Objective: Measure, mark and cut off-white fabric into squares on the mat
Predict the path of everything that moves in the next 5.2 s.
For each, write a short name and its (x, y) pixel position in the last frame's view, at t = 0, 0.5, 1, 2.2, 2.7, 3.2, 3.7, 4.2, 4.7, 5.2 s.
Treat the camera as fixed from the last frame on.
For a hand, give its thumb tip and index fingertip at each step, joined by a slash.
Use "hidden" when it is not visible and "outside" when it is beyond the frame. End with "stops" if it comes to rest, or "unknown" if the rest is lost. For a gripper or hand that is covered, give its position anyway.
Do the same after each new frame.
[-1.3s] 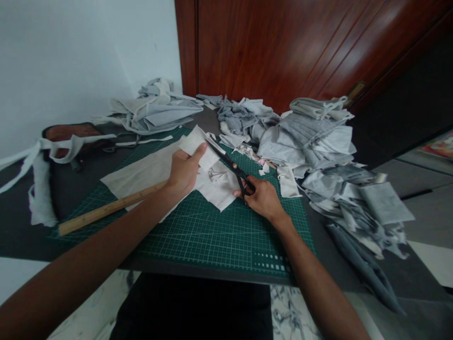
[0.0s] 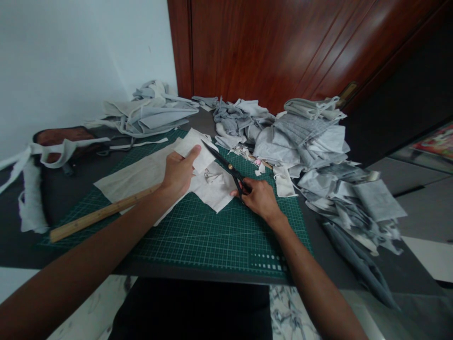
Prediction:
black scissors: (229, 167) (228, 168) (229, 168) (229, 167) (231, 168) (230, 169) (230, 168) (234, 164) (243, 159) (244, 180)
small off-white fabric square: (194, 147) (194, 150) (196, 151) (199, 153) (199, 152) (201, 154) (202, 155) (201, 155) (189, 149) (184, 147)
left hand: (203, 145)/(199, 150) (208, 149)/(204, 150) (209, 151)/(205, 151) (211, 155)/(208, 154) (209, 150)/(206, 152) (211, 155)/(208, 158) (211, 155)/(207, 161) (210, 154)/(209, 153) (197, 154)/(201, 147) (193, 152)/(195, 147)
right hand: (234, 190)/(243, 194) (229, 192)/(242, 195) (228, 192)/(241, 193) (230, 190)/(243, 194) (235, 190)/(243, 194) (229, 191)/(243, 195) (231, 190)/(243, 195) (234, 186)/(244, 193) (240, 183)/(247, 185) (260, 194)/(258, 187)

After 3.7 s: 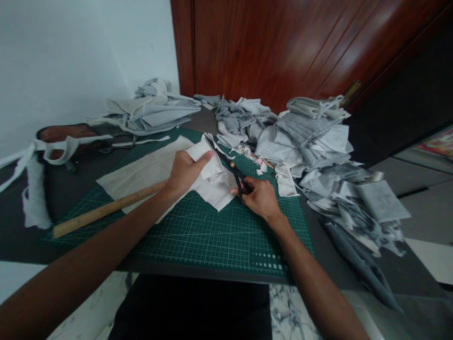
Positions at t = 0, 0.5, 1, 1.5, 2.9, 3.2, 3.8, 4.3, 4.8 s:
black scissors: (232, 166) (236, 163) (245, 157) (246, 178) (286, 153) (265, 160) (250, 175) (257, 178) (254, 177)
small off-white fabric square: (204, 153) (203, 153) (190, 147) (186, 145) (190, 146) (191, 147) (195, 162) (199, 164) (213, 170)
left hand: (213, 153)/(209, 160) (212, 152)/(211, 151) (199, 152)/(203, 145) (194, 150)/(197, 145) (197, 156)/(201, 150) (197, 156)/(202, 150) (202, 166)/(196, 162) (204, 166)/(204, 163) (217, 172)/(220, 166)
right hand: (232, 189)/(244, 194) (236, 185)/(245, 191) (241, 182)/(249, 184) (262, 194)/(260, 186) (274, 168)/(270, 172) (261, 180)/(263, 181) (257, 191)/(259, 186) (265, 197)/(269, 188) (259, 180)/(255, 176)

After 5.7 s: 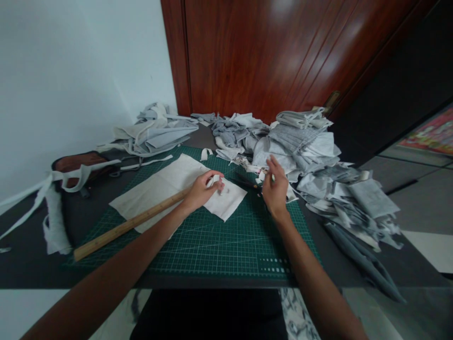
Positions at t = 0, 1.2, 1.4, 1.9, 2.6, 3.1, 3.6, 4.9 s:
black scissors: (254, 186) (254, 186) (254, 186) (254, 186) (254, 185) (257, 187) (260, 177) (265, 179)
large off-white fabric piece: (176, 187) (176, 187) (176, 187) (185, 188) (178, 189) (181, 191) (199, 202) (201, 204)
wooden ruler: (136, 221) (136, 221) (136, 221) (150, 214) (143, 202) (149, 204) (182, 239) (179, 229)
pink tailor's chalk: (262, 195) (262, 195) (262, 195) (262, 195) (262, 195) (262, 195) (262, 195) (245, 196)
small off-white fabric square: (214, 181) (264, 172) (269, 177) (271, 175) (271, 175) (271, 175) hidden hidden
left hand: (222, 181)/(222, 177) (224, 182)/(229, 175) (211, 181)/(210, 184) (199, 192)/(196, 184) (156, 194)/(156, 191) (161, 202)/(163, 193) (199, 225)/(193, 202) (179, 233)/(189, 211)
right hand: (263, 175)/(258, 163) (266, 180)/(266, 174) (265, 183)/(269, 171) (222, 211)/(216, 205) (260, 194)/(259, 195) (267, 195)/(269, 195) (272, 188)/(266, 188) (243, 199)/(247, 203)

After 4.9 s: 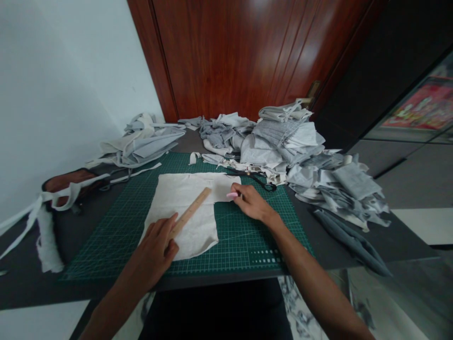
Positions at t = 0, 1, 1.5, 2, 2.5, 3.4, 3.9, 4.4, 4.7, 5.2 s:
large off-white fabric piece: (188, 205) (188, 205) (193, 208) (189, 214) stops
wooden ruler: (169, 234) (185, 204) (194, 203) (177, 210) (183, 202) (175, 204) (178, 204) (185, 205) stops
pink tailor's chalk: (232, 195) (203, 245) (208, 242) (200, 258) (197, 261) (235, 186) (236, 199) (230, 194) (228, 200) (226, 198)
left hand: (171, 238)/(179, 216) (178, 206)/(180, 205) (186, 205)/(187, 203) (167, 213)/(169, 210) (175, 203)/(176, 204) (166, 206)/(167, 205) (172, 206)/(173, 205) (179, 207)/(181, 207) (181, 207)/(185, 205) (167, 205)/(171, 205)
right hand: (231, 197)/(235, 201) (207, 252)/(209, 248) (210, 247)/(214, 244) (206, 262)/(206, 260) (197, 265)/(202, 262) (235, 188)/(236, 189) (235, 198)/(241, 203) (230, 197)/(234, 199) (227, 201)/(231, 202) (224, 200)/(226, 202)

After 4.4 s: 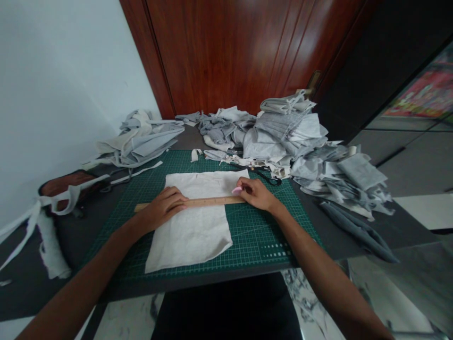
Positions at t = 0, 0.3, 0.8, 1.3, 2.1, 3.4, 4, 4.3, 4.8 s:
wooden ruler: (192, 203) (194, 202) (195, 204) (194, 204) (193, 204) (193, 204) (191, 203) (190, 200) (169, 188)
pink tailor's chalk: (237, 190) (233, 196) (228, 196) (184, 212) (155, 212) (208, 209) (229, 208) (245, 176) (264, 182)
left hand: (185, 205)/(187, 205) (187, 205)/(191, 203) (172, 204)/(176, 204) (172, 203)/(175, 203) (165, 203)/(167, 204) (168, 201)/(172, 205) (170, 203)/(174, 203) (163, 204)/(164, 201) (141, 193)/(142, 190)
right hand: (236, 192)/(240, 194) (233, 197)/(237, 198) (230, 196)/(232, 197) (188, 211)/(190, 210) (161, 211)/(160, 213) (214, 206)/(213, 208) (232, 204)/(232, 205) (244, 174)/(248, 171) (265, 180)/(265, 176)

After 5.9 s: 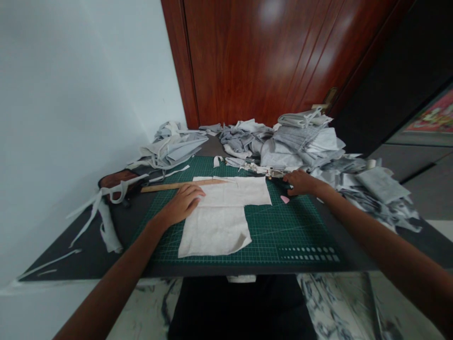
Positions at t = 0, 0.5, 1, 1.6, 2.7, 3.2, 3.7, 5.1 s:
black scissors: (273, 179) (282, 175) (299, 204) (281, 212) (256, 208) stops
left hand: (200, 199)/(205, 198) (198, 200)/(206, 201) (255, 236)/(250, 223) (239, 223)/(240, 227) (245, 228)/(243, 218) stops
right hand: (288, 191)/(283, 182) (303, 180)/(304, 182) (330, 220)/(324, 215) (309, 226)/(307, 219) (284, 219)/(280, 215) (282, 220)/(281, 214) (281, 221)/(281, 215) (285, 219)/(283, 215)

